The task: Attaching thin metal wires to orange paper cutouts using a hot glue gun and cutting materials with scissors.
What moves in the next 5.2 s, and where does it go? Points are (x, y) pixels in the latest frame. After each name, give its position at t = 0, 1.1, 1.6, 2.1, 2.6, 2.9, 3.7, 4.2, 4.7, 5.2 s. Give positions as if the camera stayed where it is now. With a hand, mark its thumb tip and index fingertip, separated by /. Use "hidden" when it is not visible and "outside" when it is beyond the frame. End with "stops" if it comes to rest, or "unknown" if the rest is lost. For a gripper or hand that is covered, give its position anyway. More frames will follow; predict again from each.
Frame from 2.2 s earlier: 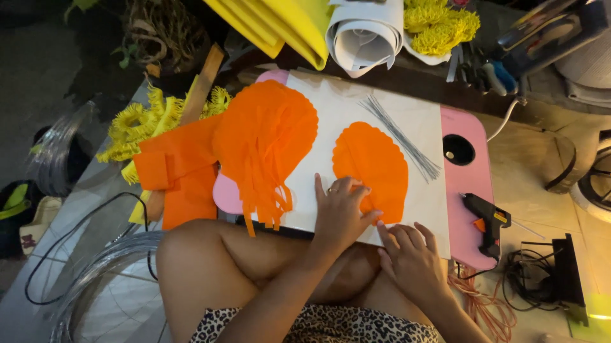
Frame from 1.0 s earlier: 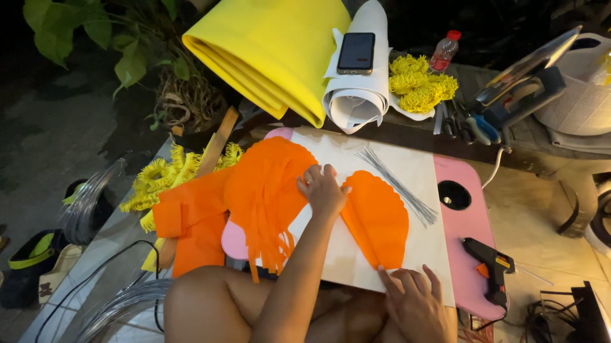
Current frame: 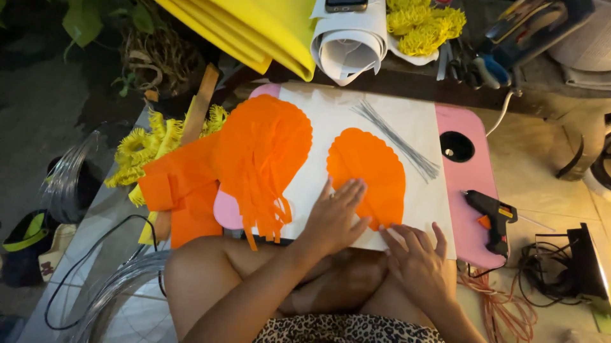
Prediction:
black-handled scissors: (460, 65) (460, 65) (460, 65) (460, 65) (460, 65) (460, 65) (468, 61) (506, 222) (421, 258) (415, 257)
short orange paper strip: hidden (387, 237) (384, 242) (377, 241) (375, 214) (374, 214) (374, 212) (371, 217) (361, 224) (361, 229)
left hand: (368, 219)/(362, 185) (365, 229)/(374, 220) (360, 232)/(375, 216) (365, 235)/(368, 227) (366, 238)/(371, 227) (364, 238)/(370, 227) (362, 227)/(370, 220) (356, 228)/(366, 227) (362, 233)/(368, 213) (361, 233)/(367, 207)
right hand: (389, 254)/(385, 228) (397, 243)/(386, 228) (391, 258)/(390, 241) (390, 257)/(385, 250) (377, 212)/(380, 209) (424, 160)/(425, 150) (460, 70)/(482, 69) (491, 231)/(477, 198) (438, 285)/(434, 261) (432, 276)/(433, 247)

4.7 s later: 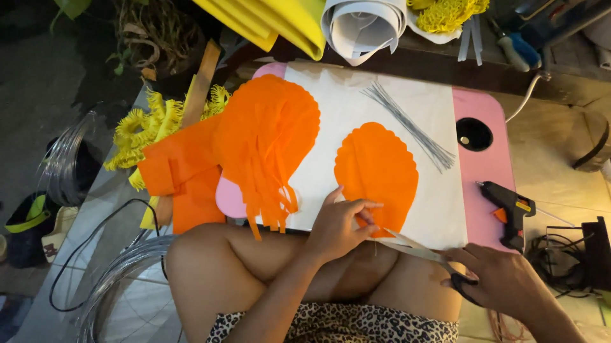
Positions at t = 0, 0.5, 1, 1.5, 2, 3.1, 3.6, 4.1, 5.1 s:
black-handled scissors: (434, 256) (427, 255) (425, 250) (425, 251) (425, 252) (499, 243) (495, 242) (492, 242) (443, 114)
short orange paper strip: (370, 219) (370, 224) (368, 227) (368, 225) (368, 224) (335, 181) (301, 128) (336, 123) (338, 127)
left hand: (372, 229)/(379, 208) (370, 229)/(377, 202) (369, 227)/(378, 200) (369, 225)/(377, 199) (370, 224)/(378, 198) (338, 195)/(334, 175) (307, 140)/(306, 129) (335, 125)/(329, 120) (290, 124)/(285, 126)
right hand: (450, 283)/(447, 257) (444, 274)/(446, 243) (440, 264)/(441, 243) (456, 263)/(439, 245) (449, 268)/(438, 244) (496, 272)/(502, 248) unknown

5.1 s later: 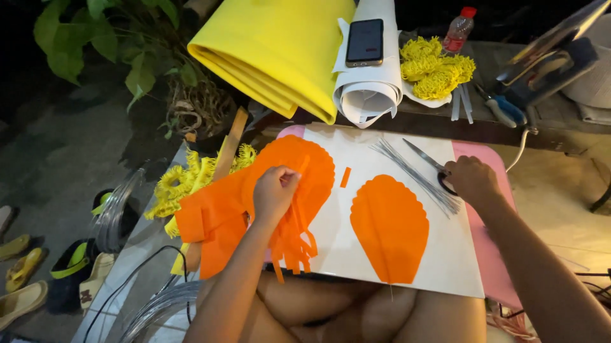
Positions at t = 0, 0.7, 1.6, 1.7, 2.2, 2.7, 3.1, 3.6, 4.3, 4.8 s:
thin metal wire: hidden hidden (379, 214) (382, 220) (379, 225) (376, 226) (370, 234) (364, 233) (359, 231) (350, 232)
left hand: (299, 179)/(295, 180) (294, 176)/(300, 179) (365, 213)/(372, 201) (374, 219)/(377, 209) (381, 239)/(383, 231) (376, 239)/(378, 232) (360, 228)/(362, 221) (351, 222)/(353, 215) (342, 215)/(342, 207) (320, 204)/(321, 197)
right hand: (449, 177)/(457, 171) (427, 184)/(427, 187) (405, 244)/(400, 244) (403, 250)/(398, 251) (400, 267)/(397, 265) (400, 271)/(395, 270) (397, 272)/(394, 271) (391, 273)/(388, 270) (387, 274)/(385, 275) (383, 278)/(380, 278)

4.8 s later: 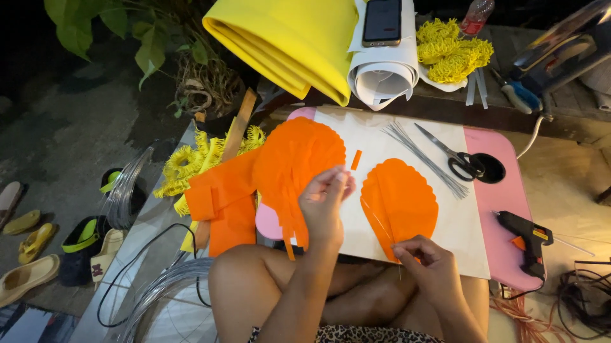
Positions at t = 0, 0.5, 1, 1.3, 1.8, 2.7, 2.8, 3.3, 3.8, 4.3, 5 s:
thin metal wire: (368, 208) (377, 207) (363, 206) (362, 205) (369, 219) hidden hidden hidden (409, 213) (409, 211) (412, 215)
left hand: (341, 178)/(341, 171) (364, 191)/(367, 188) (348, 182)/(353, 178) (344, 183)/(348, 178) (370, 223)/(374, 219) (405, 227)/(395, 199) (408, 223)/(396, 196) (413, 234)/(393, 190) (411, 219)/(396, 182) (407, 206)/(394, 182) (412, 211)/(395, 182)
right hand: (398, 254)/(396, 254) (409, 252)/(404, 250) (400, 258)/(393, 253) (401, 257)/(395, 253) (401, 271)/(395, 264) (453, 258)/(454, 245) (447, 258)/(445, 243) (431, 251)/(429, 242) (430, 252)/(428, 240) (435, 257)/(429, 247) (438, 267)/(438, 258)

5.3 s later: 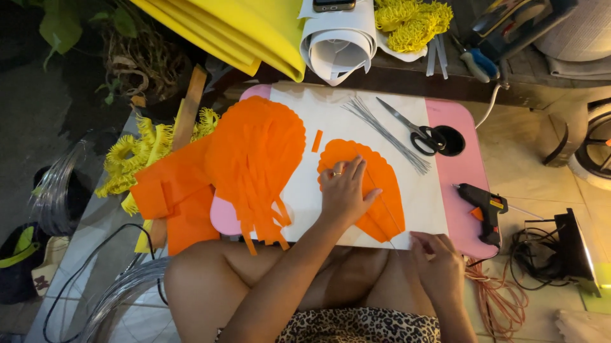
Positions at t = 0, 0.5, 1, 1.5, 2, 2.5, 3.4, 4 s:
right hand: (416, 245)/(415, 237) (408, 245)/(410, 241) (407, 242)/(408, 238) (406, 241)/(410, 236) (406, 235)/(414, 236) (400, 237)/(410, 236) (462, 221)/(467, 220) (485, 224)/(507, 229)

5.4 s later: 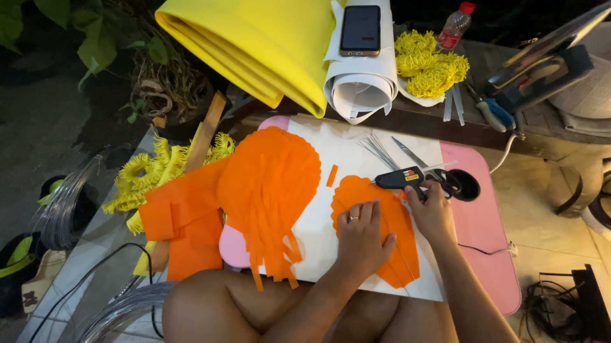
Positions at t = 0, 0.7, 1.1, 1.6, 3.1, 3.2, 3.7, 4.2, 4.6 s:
right hand: (407, 190)/(422, 189) (402, 189)/(416, 187) (402, 190)/(418, 186) (403, 192)/(418, 188) (413, 191)/(418, 191) (407, 200)/(413, 188) (396, 200)/(422, 185) stops

